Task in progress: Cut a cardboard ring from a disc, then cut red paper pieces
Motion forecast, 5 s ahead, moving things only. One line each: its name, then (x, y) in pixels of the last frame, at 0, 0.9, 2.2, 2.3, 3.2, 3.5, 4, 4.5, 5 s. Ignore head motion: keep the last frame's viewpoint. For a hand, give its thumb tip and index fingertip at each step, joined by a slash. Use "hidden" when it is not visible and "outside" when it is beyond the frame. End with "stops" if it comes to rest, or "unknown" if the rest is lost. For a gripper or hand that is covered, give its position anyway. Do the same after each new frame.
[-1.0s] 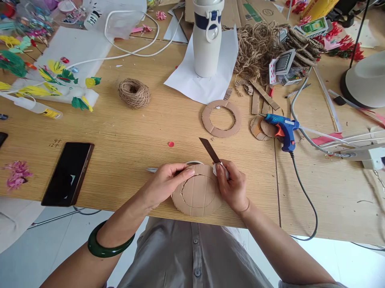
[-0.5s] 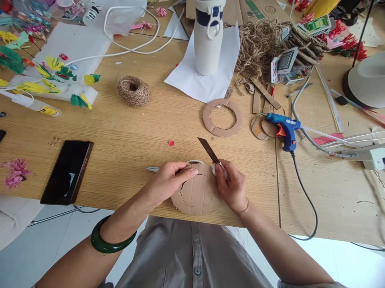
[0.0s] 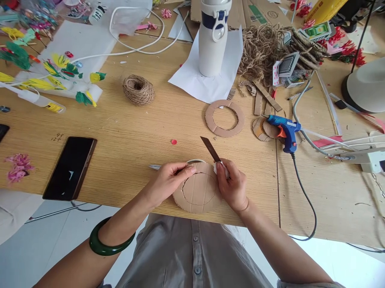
brown cardboard disc: (197, 188) (192, 186) (187, 195) (187, 195) (187, 189) stops
utility knife blade with white wrapped grip: (214, 154) (193, 149) (208, 170) (209, 169) (206, 170) (212, 171) (206, 173) stops
left hand: (197, 167)/(193, 179) (187, 180)/(194, 170) (193, 186)/(197, 165) (193, 187)/(197, 166) (185, 181)/(185, 164) (188, 179)/(186, 162) stops
right hand: (219, 165)/(215, 165) (200, 156)/(200, 159) (216, 175)/(216, 184) (217, 176)/(217, 183) (213, 174)/(214, 184) (223, 177)/(224, 182) (221, 174)/(221, 181) stops

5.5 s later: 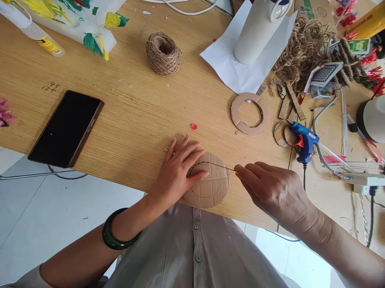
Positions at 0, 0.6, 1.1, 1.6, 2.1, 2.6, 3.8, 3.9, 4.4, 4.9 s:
utility knife blade with white wrapped grip: (226, 168) (226, 164) (227, 167) (228, 168) (228, 167) (229, 167) (221, 161) (216, 165) (231, 164) (228, 167)
right hand: (251, 172)/(244, 180) (249, 165)/(247, 177) (254, 169)/(248, 177) (255, 170)/(249, 177) (255, 170)/(248, 177) (257, 170)/(250, 177) (244, 161)/(247, 171) (242, 164)/(243, 174) (255, 166)/(260, 179) (252, 170)/(253, 182)

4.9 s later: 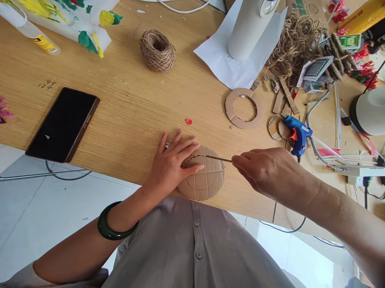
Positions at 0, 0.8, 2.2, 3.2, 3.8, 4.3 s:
utility knife blade with white wrapped grip: (223, 159) (216, 154) (223, 159) (223, 160) (222, 159) (217, 158)
right hand: (245, 161)/(247, 172) (240, 154)/(238, 165) (247, 160)/(244, 168) (247, 158)/(243, 168) (245, 158)/(243, 168) (244, 157)/(243, 168)

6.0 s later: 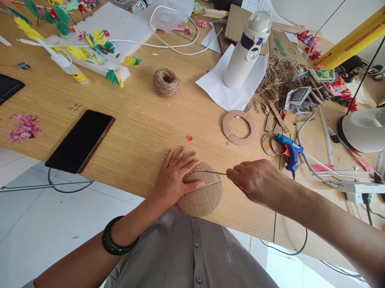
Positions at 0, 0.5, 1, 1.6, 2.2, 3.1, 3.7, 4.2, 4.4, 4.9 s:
utility knife blade with white wrapped grip: (218, 173) (214, 169) (211, 171) (209, 169) (214, 170) (208, 164) (205, 167) (216, 167) (214, 171) (213, 171)
right hand: (238, 173)/(238, 184) (236, 168)/(236, 175) (230, 172)/(229, 177) (226, 166)/(229, 174) (232, 168)/(233, 178) (228, 160)/(230, 169) (222, 164)/(223, 170) (234, 167)/(238, 176) (232, 172)/(235, 181) (236, 174)/(234, 184)

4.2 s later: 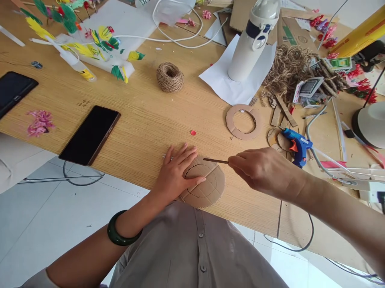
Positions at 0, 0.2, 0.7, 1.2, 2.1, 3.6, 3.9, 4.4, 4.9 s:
utility knife blade with white wrapped grip: (220, 161) (218, 165) (216, 166) (213, 163) (220, 167) (222, 162) (220, 168) (221, 169) (217, 166)
right hand: (237, 161)/(242, 170) (235, 167)/(238, 176) (239, 168)/(237, 178) (231, 162)/(233, 170) (236, 169)/(239, 178) (238, 164)/(244, 173) (235, 171)/(240, 180) (236, 173)/(241, 183) (240, 170)/(239, 180)

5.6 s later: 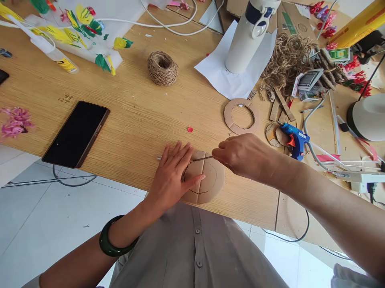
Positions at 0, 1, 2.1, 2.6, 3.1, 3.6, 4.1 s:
utility knife blade with white wrapped grip: (206, 158) (216, 165) (209, 165) (225, 166) (221, 169) (219, 165) (213, 167)
left hand: (203, 174)/(197, 145) (204, 174)/(198, 151) (203, 173)/(200, 150) (205, 176)/(200, 153) stops
right hand: (224, 152)/(226, 160) (233, 166)/(235, 174) (232, 169)/(230, 180) (248, 172)/(245, 186) (242, 173)/(243, 183) (237, 165)/(241, 176) (235, 169)/(233, 179)

